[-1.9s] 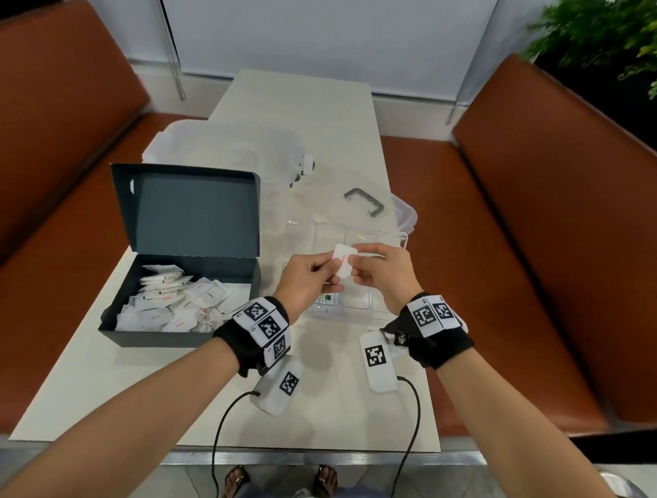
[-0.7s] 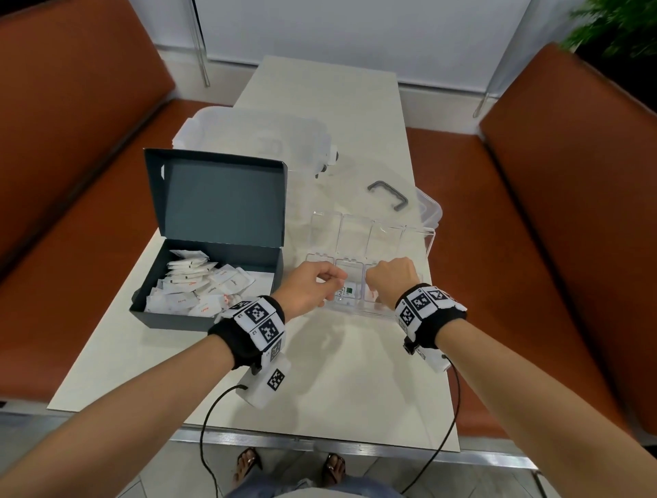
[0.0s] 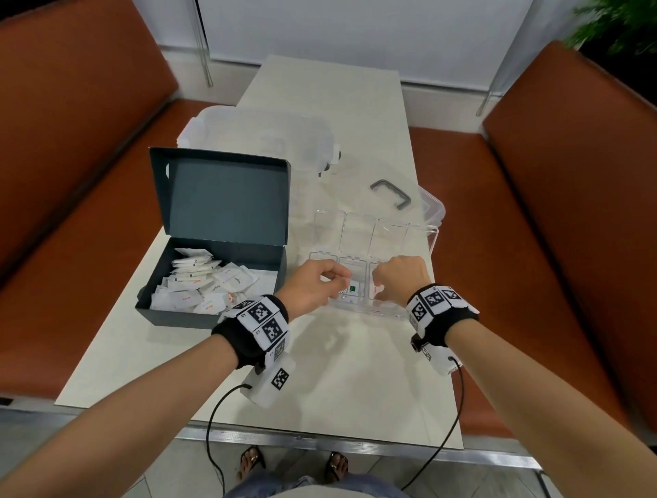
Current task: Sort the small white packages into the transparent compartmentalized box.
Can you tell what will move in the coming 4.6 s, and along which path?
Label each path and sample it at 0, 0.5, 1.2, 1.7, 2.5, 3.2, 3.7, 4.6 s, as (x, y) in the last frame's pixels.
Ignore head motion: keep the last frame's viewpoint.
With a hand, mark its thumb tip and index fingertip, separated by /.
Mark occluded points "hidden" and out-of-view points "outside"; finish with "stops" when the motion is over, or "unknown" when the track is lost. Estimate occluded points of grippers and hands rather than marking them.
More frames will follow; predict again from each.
bunch of small white packets: hidden hidden hidden hidden (247, 251) (250, 231) (297, 237) (352, 254)
left hand: (346, 279)/(350, 276) (268, 230)/(276, 231) (214, 309)/(236, 288) (217, 304)/(227, 286) (202, 281)/(205, 271) (252, 216)/(273, 221) (311, 236)/(308, 226) (375, 261)/(372, 260)
right hand: (371, 294)/(376, 277) (322, 205)/(314, 205) (260, 303)/(250, 296) (247, 306)/(252, 293) (246, 248)/(247, 238) (254, 226)/(260, 219) (331, 228)/(330, 226) (434, 255)/(431, 256)

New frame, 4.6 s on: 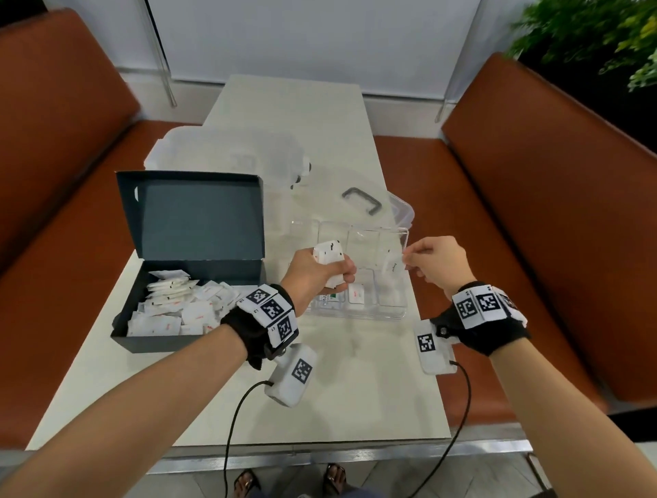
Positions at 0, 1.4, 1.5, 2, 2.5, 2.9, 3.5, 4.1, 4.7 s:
bunch of small white packets: (330, 261) (349, 272) (352, 269) (356, 261) (348, 252) (342, 254) (346, 258) (352, 253) (340, 256)
small white packet: (392, 263) (386, 296) (386, 296) (386, 296) (386, 296) (386, 296) (386, 296) (386, 296) hidden
small white packet: hidden hidden hidden (397, 250) (382, 265) (376, 269) (373, 274) (378, 268) hidden
left hand: (352, 265)/(349, 264) (353, 261)/(365, 261) (357, 266)/(365, 261) (361, 259)/(369, 253) (368, 254)/(366, 247) (362, 259)/(360, 248) (366, 264)/(366, 252) (371, 261)/(371, 246) (360, 260)/(356, 252)
right hand: (407, 255)/(404, 256) (386, 246)/(382, 251) (376, 248)/(372, 250) (401, 242)/(400, 240) (383, 258)/(385, 252) (381, 264)/(385, 264) (376, 261)/(378, 259) (380, 262)/(384, 262) (393, 279)/(390, 278)

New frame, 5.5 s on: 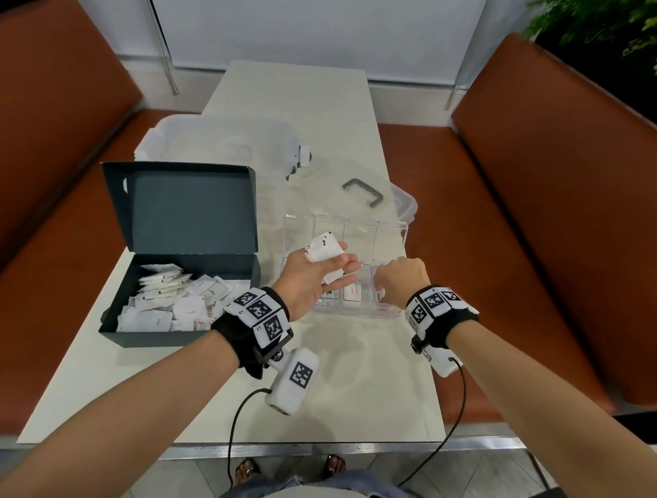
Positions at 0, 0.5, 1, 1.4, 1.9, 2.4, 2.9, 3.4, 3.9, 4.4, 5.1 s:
bunch of small white packets: (325, 255) (332, 262) (335, 262) (327, 260) (329, 258) (337, 260) (341, 255) (333, 258) (329, 258) (340, 266) (335, 272)
small white packet: hidden hidden hidden (346, 262) (348, 263) (358, 268) (391, 260) (381, 294) stops
left hand: (347, 257)/(345, 248) (330, 249)/(350, 247) (334, 264)/(347, 255) (340, 275)/(340, 251) (342, 272)/(339, 246) (349, 261)/(348, 251) (354, 257)/(352, 248) (345, 261)/(343, 251) (340, 256)/(340, 251) (337, 257)/(353, 259) (340, 258)/(352, 262)
right hand: (380, 290)/(378, 281) (370, 234)/(369, 238) (352, 254)/(358, 253) (351, 256)/(356, 256) (355, 260)/(360, 257) (360, 266)/(368, 265) (393, 258)/(397, 260) (384, 283)/(388, 275) (379, 270)/(389, 277) (358, 258)/(359, 254) (358, 264)/(357, 252)

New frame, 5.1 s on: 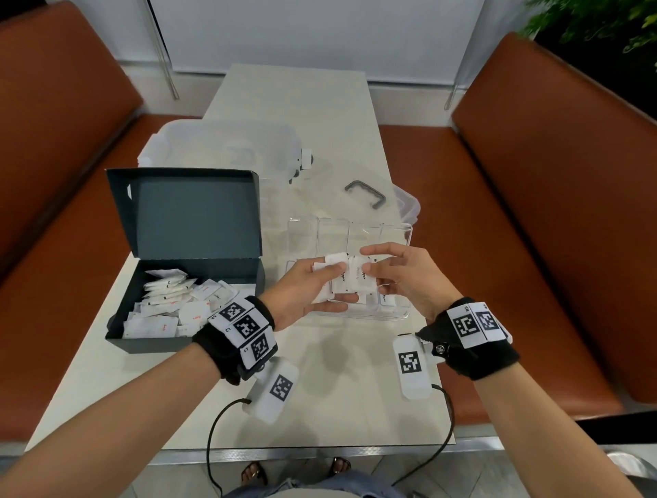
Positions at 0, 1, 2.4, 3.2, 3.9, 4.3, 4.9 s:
bunch of small white packets: (341, 275) (330, 272) (323, 276) (326, 277) (327, 280) (342, 281) (349, 290)
small white packet: (363, 274) (393, 293) (390, 296) (393, 295) (389, 296) (389, 296) hidden
small white packet: hidden hidden hidden hidden hidden (363, 273) (370, 292)
left hand: (346, 261)/(359, 265) (343, 256)/(352, 264) (336, 262)/(345, 268) (339, 262)/(348, 268) (333, 274)/(348, 272) (356, 279)/(362, 273) (367, 268)/(378, 278)
right hand: (364, 267)/(363, 254) (386, 281)/(391, 276) (390, 296)/(386, 287) (393, 295)/(387, 289) (382, 255)/(374, 253) (362, 265)/(359, 254) (368, 272)/(362, 267)

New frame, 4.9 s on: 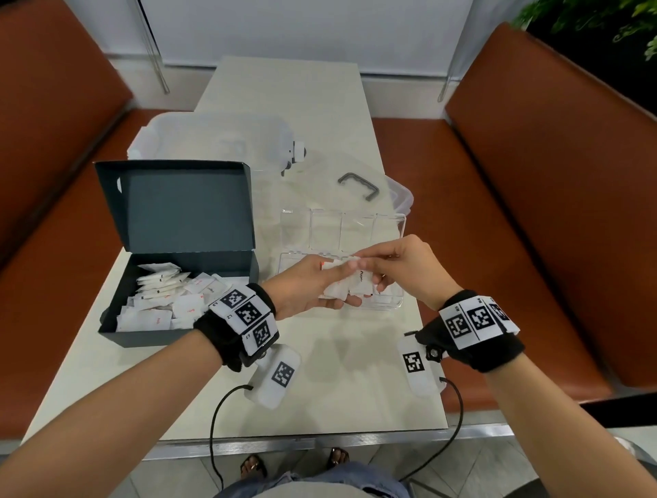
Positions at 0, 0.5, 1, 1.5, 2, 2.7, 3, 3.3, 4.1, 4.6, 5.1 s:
bunch of small white packets: (341, 279) (339, 272) (323, 274) (319, 277) (318, 281) (322, 285) (320, 285) (320, 284) (327, 269) (329, 276) (337, 252)
small white packet: (361, 281) (375, 267) (387, 280) (384, 283) (384, 284) (381, 288) stops
left hand: (358, 257)/(369, 267) (358, 248)/(363, 260) (339, 253)/(350, 269) (335, 255)/(345, 271) (335, 260)/(345, 274) (338, 263)/(348, 278) (337, 264)/(348, 278) (337, 263)/(347, 278) (321, 260)/(345, 259) (340, 270)/(357, 278) (331, 254)/(336, 251)
right hand: (359, 262)/(354, 256) (377, 255)/(375, 253) (384, 270)/(385, 269) (382, 264)/(380, 262) (382, 277)/(372, 265) (391, 276)/(370, 267) (397, 274)/(372, 269) (390, 275)/(373, 279) (333, 257)/(327, 251) (325, 259)/(321, 251) (345, 237)/(341, 235)

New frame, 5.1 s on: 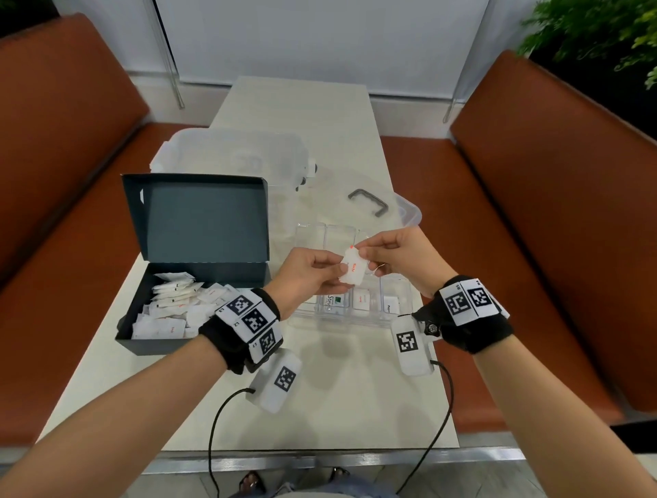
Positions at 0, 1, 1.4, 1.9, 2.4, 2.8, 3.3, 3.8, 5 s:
bunch of small white packets: (353, 266) (366, 297) (360, 299) (360, 300) (361, 303) (362, 304) (363, 304) (361, 303) hidden
left hand: (346, 268)/(350, 265) (347, 281)/(347, 288) (343, 285)/(344, 291) (338, 285)/(341, 292) (321, 303)/(323, 295) (323, 300)/(324, 296) (324, 303)/(324, 300) (330, 295)/(323, 281) (191, 326)/(204, 300)
right hand: (360, 252)/(356, 249) (371, 287)/(367, 283) (366, 294)/(366, 285) (355, 300)/(356, 282) (359, 296)/(355, 286) (359, 294)/(356, 286) (359, 297)/(355, 287) (378, 248)/(362, 252) (199, 324)/(218, 313)

